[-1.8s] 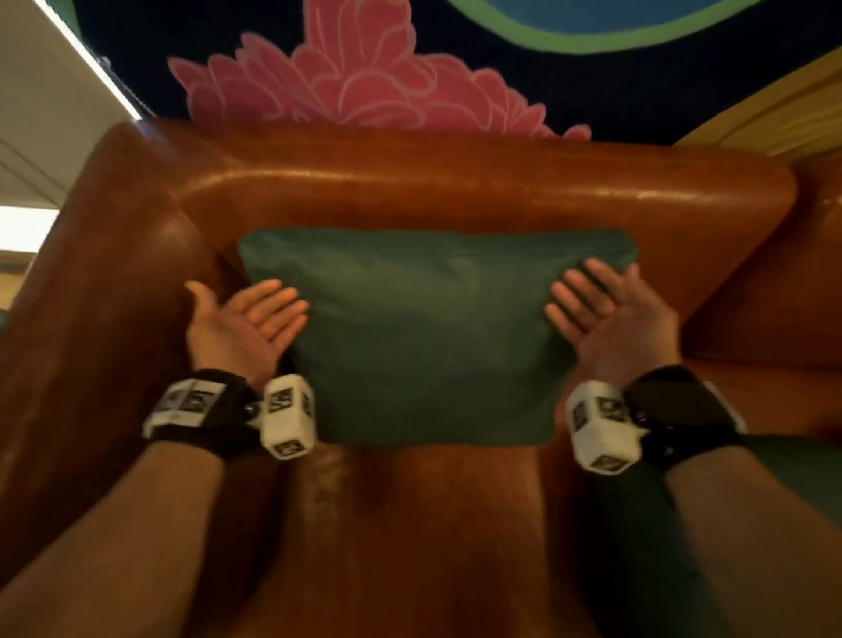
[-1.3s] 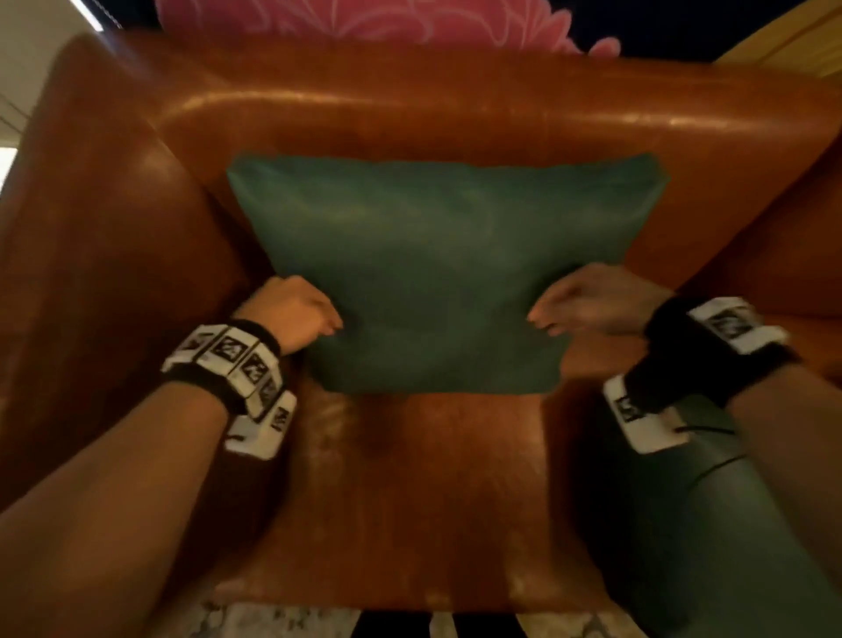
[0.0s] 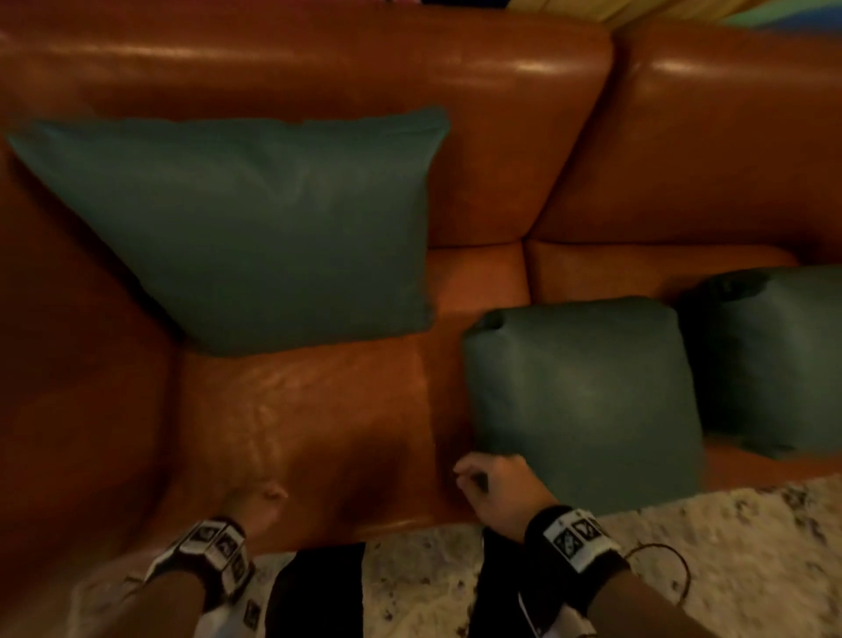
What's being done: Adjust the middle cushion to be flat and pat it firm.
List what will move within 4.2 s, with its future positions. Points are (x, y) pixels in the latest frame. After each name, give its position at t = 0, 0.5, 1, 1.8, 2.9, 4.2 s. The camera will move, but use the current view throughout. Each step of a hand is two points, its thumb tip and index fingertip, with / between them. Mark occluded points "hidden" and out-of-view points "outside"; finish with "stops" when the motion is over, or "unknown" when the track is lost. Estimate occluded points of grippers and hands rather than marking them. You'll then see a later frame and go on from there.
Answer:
dark green square cushion: (585, 401) (585, 407) (584, 435) (563, 440) (564, 442) (622, 435)
left hand: (272, 508)/(286, 507) (486, 320)/(487, 319) (471, 417)/(468, 418) (428, 363)/(423, 364) (603, 445)/(571, 371) (643, 310)/(652, 308)
right hand: (459, 481)/(452, 476) (598, 373)/(588, 322) (586, 415)/(559, 350) (563, 418)/(554, 353) (612, 334)/(598, 333) (646, 320)/(645, 321)

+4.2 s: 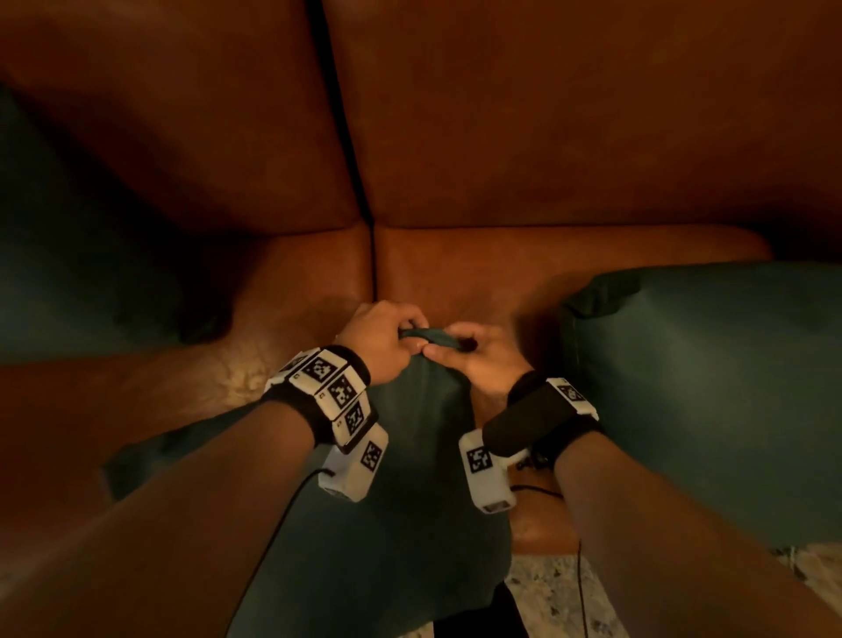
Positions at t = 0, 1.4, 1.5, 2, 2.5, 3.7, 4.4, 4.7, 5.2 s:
dark green square cushion: (368, 506) (297, 456) (296, 450) (276, 464) (283, 462) (301, 490) (346, 441) (348, 443) (360, 449)
left hand: (422, 335)/(431, 333) (241, 560)/(244, 542) (242, 553)/(254, 523) (209, 562)/(222, 552) (249, 538)/(249, 545) (257, 512)/(218, 423) (353, 505)/(364, 404) (349, 497)/(357, 398) (517, 575)/(539, 553)
right hand: (418, 351)/(426, 351) (272, 557)/(276, 528) (274, 551)/(275, 525) (272, 557)/(275, 537) (246, 548)/(224, 458) (479, 553)/(490, 537) (454, 536)/(457, 525) (469, 570)/(472, 557) (489, 546)/(491, 535)

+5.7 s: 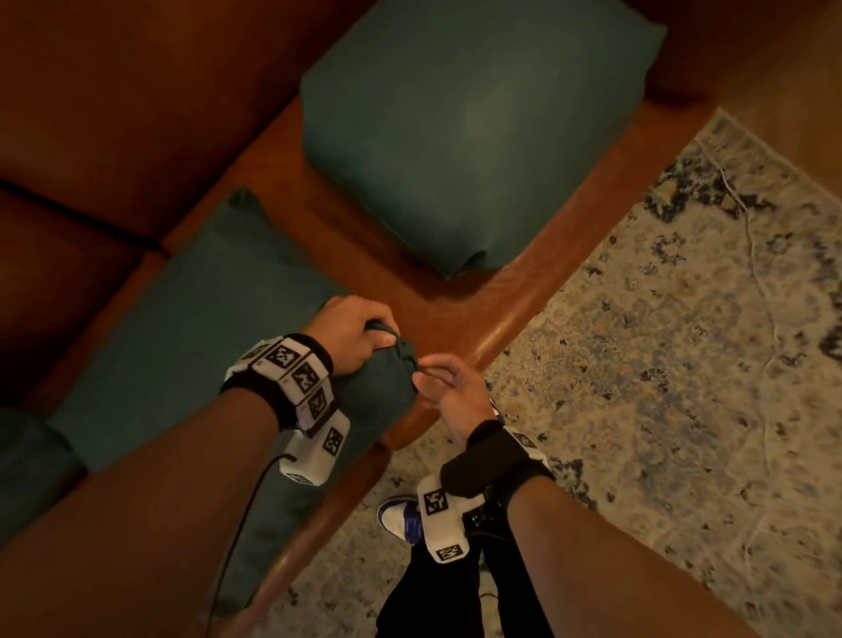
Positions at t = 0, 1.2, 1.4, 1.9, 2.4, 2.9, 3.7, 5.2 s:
dark green square cushion: (230, 388) (235, 396) (237, 396) (243, 391) (247, 400) (257, 410) (286, 414) (252, 433)
left hand: (393, 334)/(398, 338) (389, 361)/(388, 356) (391, 361)/(390, 363) (383, 367)/(417, 348) (381, 363)/(372, 325) (300, 513)/(245, 487) (255, 576)/(260, 574) (159, 441)/(136, 436)
right hand: (418, 379)/(418, 367) (398, 397)/(388, 384) (395, 399)/(400, 384) (412, 387)/(404, 378) (404, 401)/(407, 370) (407, 394)/(410, 378) (407, 396)/(426, 372) (230, 417)/(194, 354)

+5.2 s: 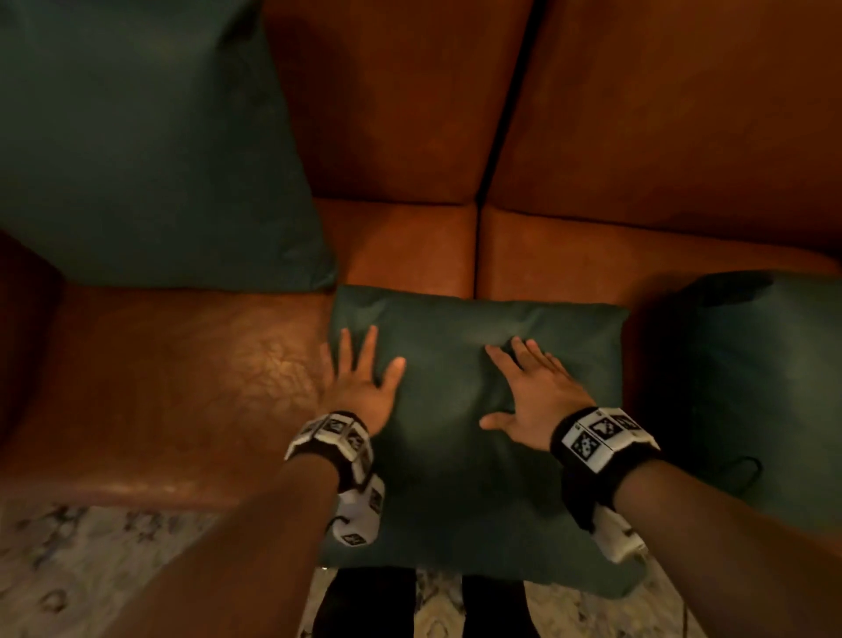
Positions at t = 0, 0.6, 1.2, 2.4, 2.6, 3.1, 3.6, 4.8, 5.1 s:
dark green square cushion: (474, 437) (474, 443) (482, 441) (480, 432) (496, 435) (500, 445) (494, 444) (515, 460) (482, 448)
left hand: (398, 360)/(372, 328) (376, 484)/(340, 455) (464, 403)/(454, 358) (476, 416)/(457, 361) (476, 410)/(458, 357) (479, 455)/(473, 400) (432, 482)/(425, 420) (498, 611)/(518, 631) (340, 556)/(331, 563)
right hand: (478, 413)/(491, 339) (480, 421)/(487, 347) (565, 359)/(579, 325) (623, 531)/(641, 514) (587, 496)/(628, 465) (658, 561)/(672, 547) (622, 588)/(608, 553) (571, 608)/(557, 601) (622, 607)/(638, 606)

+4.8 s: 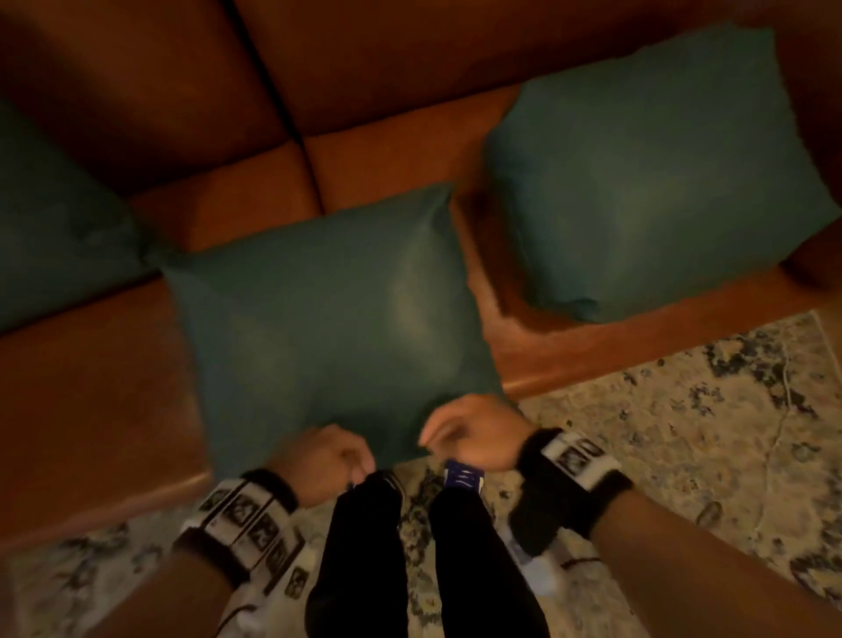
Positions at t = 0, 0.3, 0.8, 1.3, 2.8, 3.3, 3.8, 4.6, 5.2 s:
dark green square cushion: (335, 335) (338, 348) (301, 348) (328, 349) (337, 369) (315, 317) (315, 309) (294, 301) (318, 306)
left hand: (360, 470)/(381, 480) (235, 491)/(238, 502) (167, 383)/(195, 381) (129, 238)/(179, 287) (214, 367)/(230, 369) (215, 299)/(187, 292) (179, 216)/(170, 224) (269, 256)/(269, 223) (219, 342)/(198, 330)
right hand: (432, 445)/(418, 443) (509, 435)/(522, 429) (428, 275)/(409, 284) (447, 149)/(447, 183) (426, 311)/(456, 297) (358, 262)/(388, 209) (314, 299)/(330, 246) (271, 304)/(283, 232) (268, 293)/(279, 239)

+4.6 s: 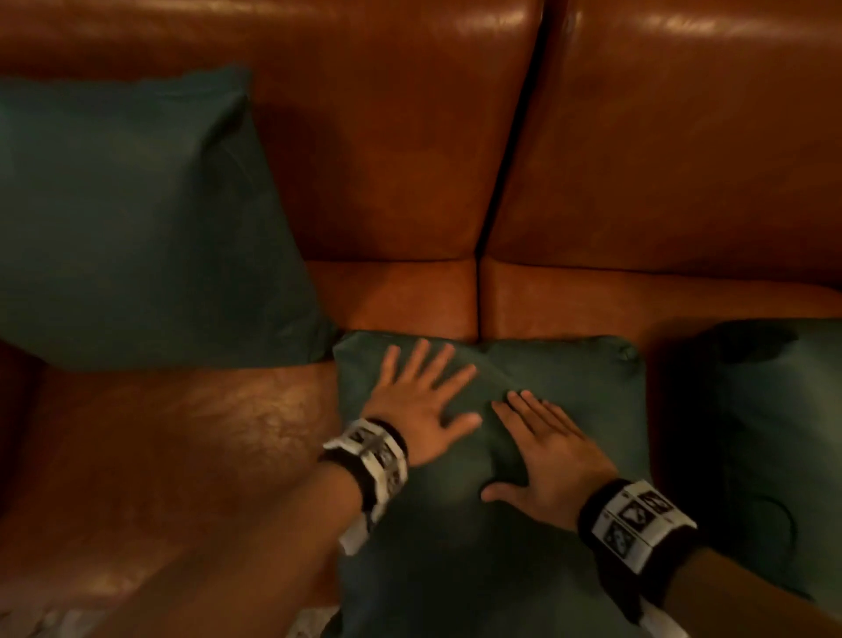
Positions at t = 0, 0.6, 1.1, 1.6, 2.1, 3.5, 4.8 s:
left hand: (472, 417)/(468, 369) (379, 481)/(351, 448) (372, 571)/(333, 541) (480, 492)/(459, 434) (481, 495)/(461, 437) (485, 487)/(460, 434) outside
right hand: (477, 490)/(492, 395) (467, 466)/(476, 391) (486, 456)/(486, 387) (528, 425)/(529, 367) (534, 409)/(538, 353) (634, 382)/(648, 349) (574, 637)/(577, 624)

